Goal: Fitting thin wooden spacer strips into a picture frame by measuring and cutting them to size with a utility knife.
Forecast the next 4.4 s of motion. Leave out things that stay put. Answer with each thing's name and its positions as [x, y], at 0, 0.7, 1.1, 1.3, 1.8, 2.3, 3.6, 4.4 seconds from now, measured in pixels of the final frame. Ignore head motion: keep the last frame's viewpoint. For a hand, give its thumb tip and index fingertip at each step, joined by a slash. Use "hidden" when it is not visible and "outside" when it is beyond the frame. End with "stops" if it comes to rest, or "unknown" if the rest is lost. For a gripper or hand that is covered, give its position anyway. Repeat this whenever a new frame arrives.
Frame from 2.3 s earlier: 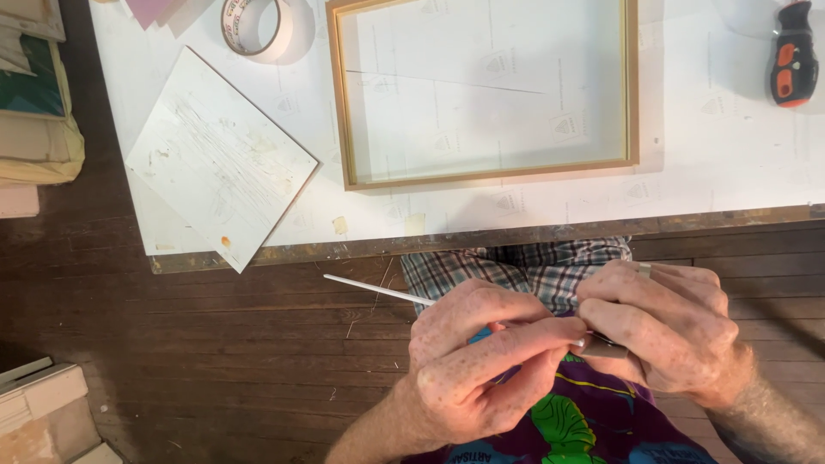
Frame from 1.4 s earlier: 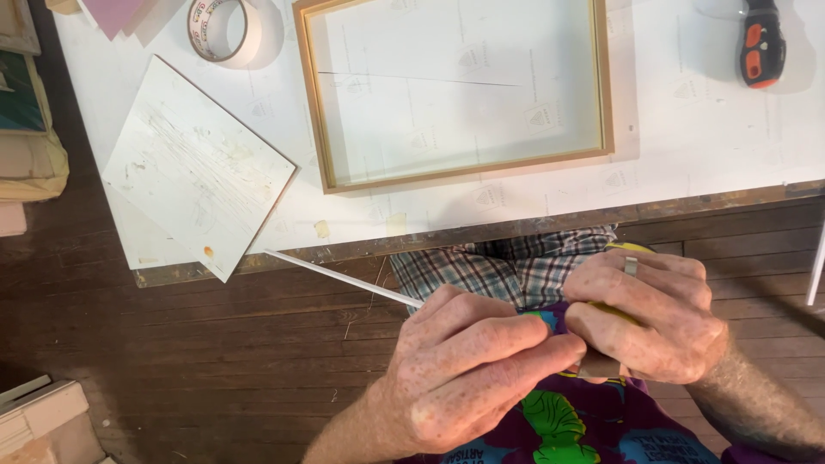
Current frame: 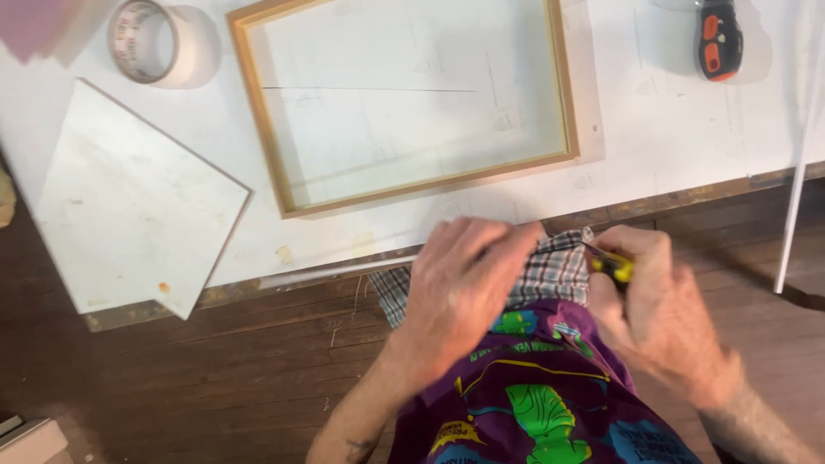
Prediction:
yellow and black utility knife: [614, 268] [570, 270] [557, 262] [556, 262] [557, 260] [560, 245] [552, 242] [625, 279]
thin white spacer strip: [393, 260] [409, 231] [410, 229] [412, 229] [415, 222] [412, 223] [406, 226] [471, 245]
left hand: [531, 249]/[533, 228] [516, 206]/[525, 190] [511, 205]/[524, 191] [511, 208]/[525, 192] [519, 203]/[527, 197] [514, 200]/[529, 191] [512, 198]/[524, 192] [525, 216]/[526, 203]
right hand: [596, 274]/[615, 254] [555, 281]/[567, 222] [544, 270]/[546, 221] [543, 270]/[543, 219] [544, 274]/[545, 220] [541, 279]/[544, 223] [544, 282]/[544, 216] [562, 279]/[590, 249]

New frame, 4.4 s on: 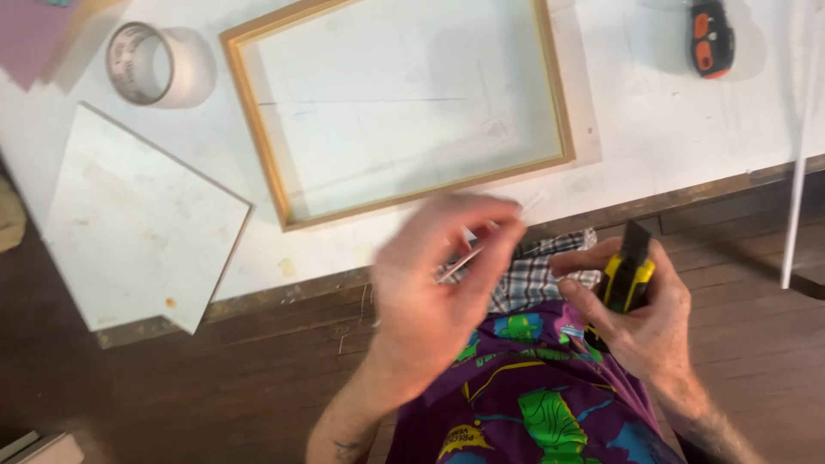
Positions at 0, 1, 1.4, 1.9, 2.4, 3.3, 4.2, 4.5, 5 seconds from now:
yellow and black utility knife: [624, 284] [587, 311] [606, 331] [593, 393] [605, 406] [596, 349] [597, 354] [606, 357] [610, 327]
thin white spacer strip: [464, 260] [367, 364] [404, 367] [424, 382] [432, 383] [408, 374] [413, 392] [417, 379] [439, 333]
left hand: [516, 229]/[516, 217] [509, 349]/[524, 340] [471, 350]/[508, 341] [519, 385]/[544, 384] [539, 416]/[579, 410] [563, 380]/[579, 363] [579, 380]/[591, 377] [579, 377]/[593, 372] [584, 338]/[600, 327]
right hand: [561, 285]/[587, 254] [534, 319]/[530, 300] [617, 310]/[584, 306] [551, 402]/[565, 357] [574, 431]/[575, 368] [592, 389]/[561, 334] [601, 384]/[567, 341] [597, 379]/[563, 337] [598, 342]/[575, 316]

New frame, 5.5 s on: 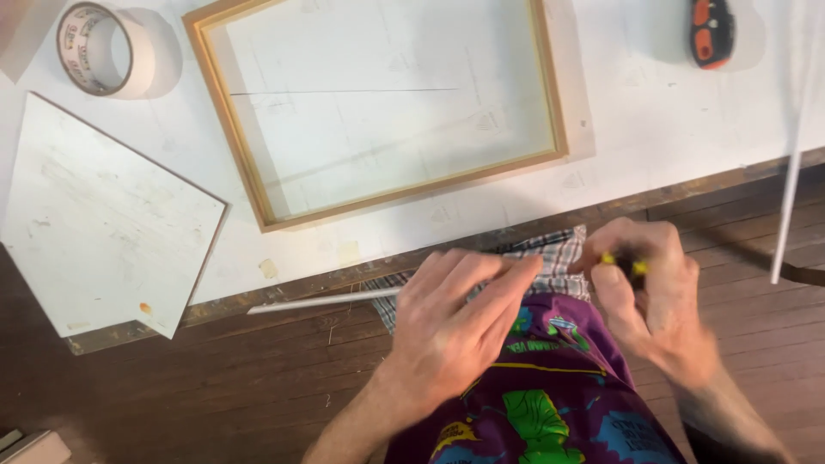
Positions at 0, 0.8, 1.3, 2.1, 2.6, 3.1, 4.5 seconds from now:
yellow and black utility knife: [624, 264] [556, 262] [546, 258] [544, 257] [543, 256] [537, 253] [604, 119]
thin white spacer strip: [393, 291] [396, 244] [397, 243] [398, 245] [396, 249] [395, 248] [389, 252]
left hand: [522, 274]/[533, 262] [504, 213]/[516, 197] [502, 215]/[513, 199] [506, 214]/[521, 204] [509, 213]/[518, 201] [504, 215]/[516, 205] [481, 228]/[483, 219]
right hand: [611, 258]/[608, 247] [549, 276]/[547, 227] [545, 269]/[537, 220] [543, 279]/[538, 222] [543, 286]/[536, 220] [534, 285]/[533, 226] [595, 138]/[609, 84]

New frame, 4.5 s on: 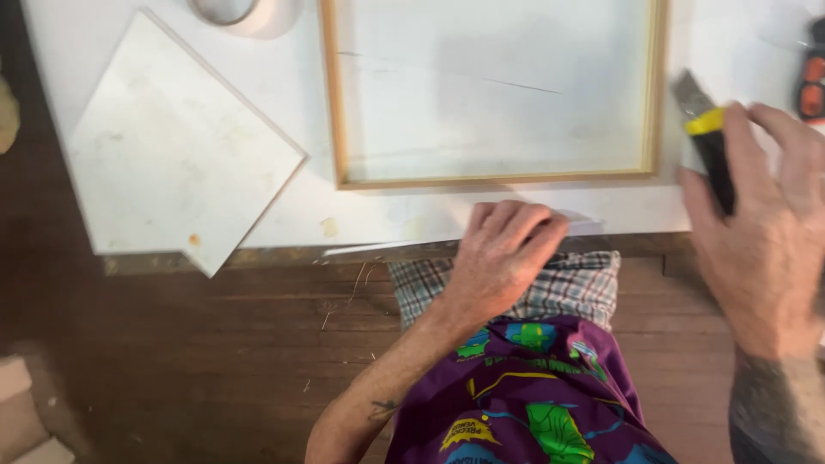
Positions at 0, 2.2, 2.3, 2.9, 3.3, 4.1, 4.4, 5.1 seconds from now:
yellow and black utility knife: [710, 148] [399, 247] [327, 272] [278, 263] [263, 261] [288, 254] [286, 255] [298, 255]
thin white spacer strip: [445, 238] [341, 243] stops
white board with orange stain: [186, 142] [209, 152] stops
left hand: [553, 231]/[560, 222] [228, 282]/[208, 278] [233, 283]/[224, 275] [224, 253]/[215, 258] [227, 250]/[217, 256] stops
right hand: [693, 166]/[727, 114] [393, 271]/[389, 206] [338, 298]/[328, 238] [294, 274]/[263, 249] [280, 271]/[250, 253] [303, 269]/[265, 249] [297, 270]/[263, 249] [313, 272]/[274, 250]

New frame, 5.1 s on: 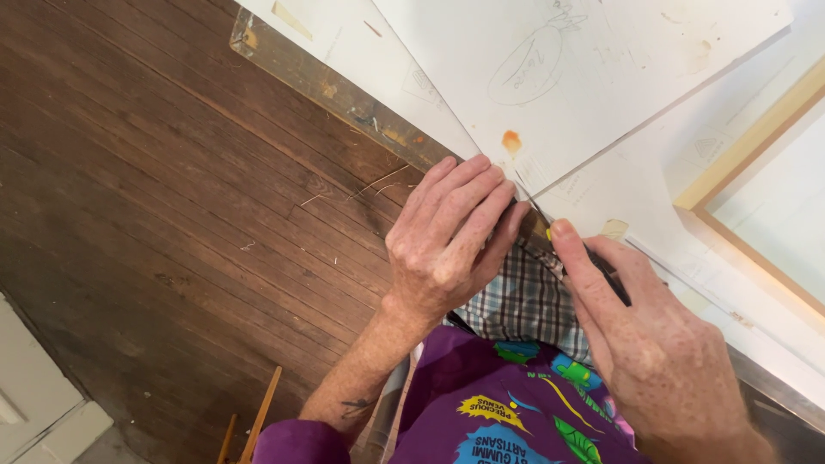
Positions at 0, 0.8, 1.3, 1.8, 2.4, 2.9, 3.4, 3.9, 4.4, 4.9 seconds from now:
yellow and black utility knife: [586, 255] [596, 273] [622, 268] [625, 257] [601, 251] [562, 248] [563, 237] [571, 234] [581, 242] [590, 253]
right hand: [577, 280]/[561, 227] [583, 298]/[571, 243] [604, 298]/[606, 237] [598, 283]/[574, 228] [569, 268]/[552, 211] [558, 251]/[535, 198] [553, 258]/[535, 198] [558, 262]/[538, 200] [567, 270]/[548, 208] [581, 285]/[564, 222]

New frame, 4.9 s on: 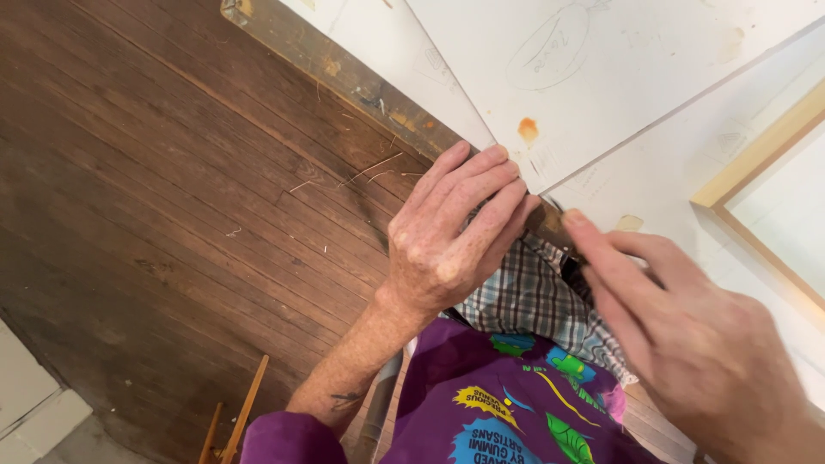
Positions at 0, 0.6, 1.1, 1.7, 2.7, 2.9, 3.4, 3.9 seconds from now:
yellow and black utility knife: [606, 251] [638, 239] [631, 239] [628, 236] [628, 233] [628, 232] [628, 227] [699, 271]
left hand: [532, 194]/[522, 192] [532, 194]/[531, 190] [532, 193]/[530, 187] [528, 193]/[534, 186] [521, 196]/[541, 180] [519, 193]/[539, 174] [524, 191]/[535, 167] [554, 221]/[561, 197]
right hand: [594, 284]/[579, 219] [613, 252]/[573, 210] [598, 252]/[568, 208] [607, 247]/[568, 203] [619, 237]/[566, 199] [637, 230]/[564, 197] [610, 232]/[560, 191] [674, 278]/[627, 242]

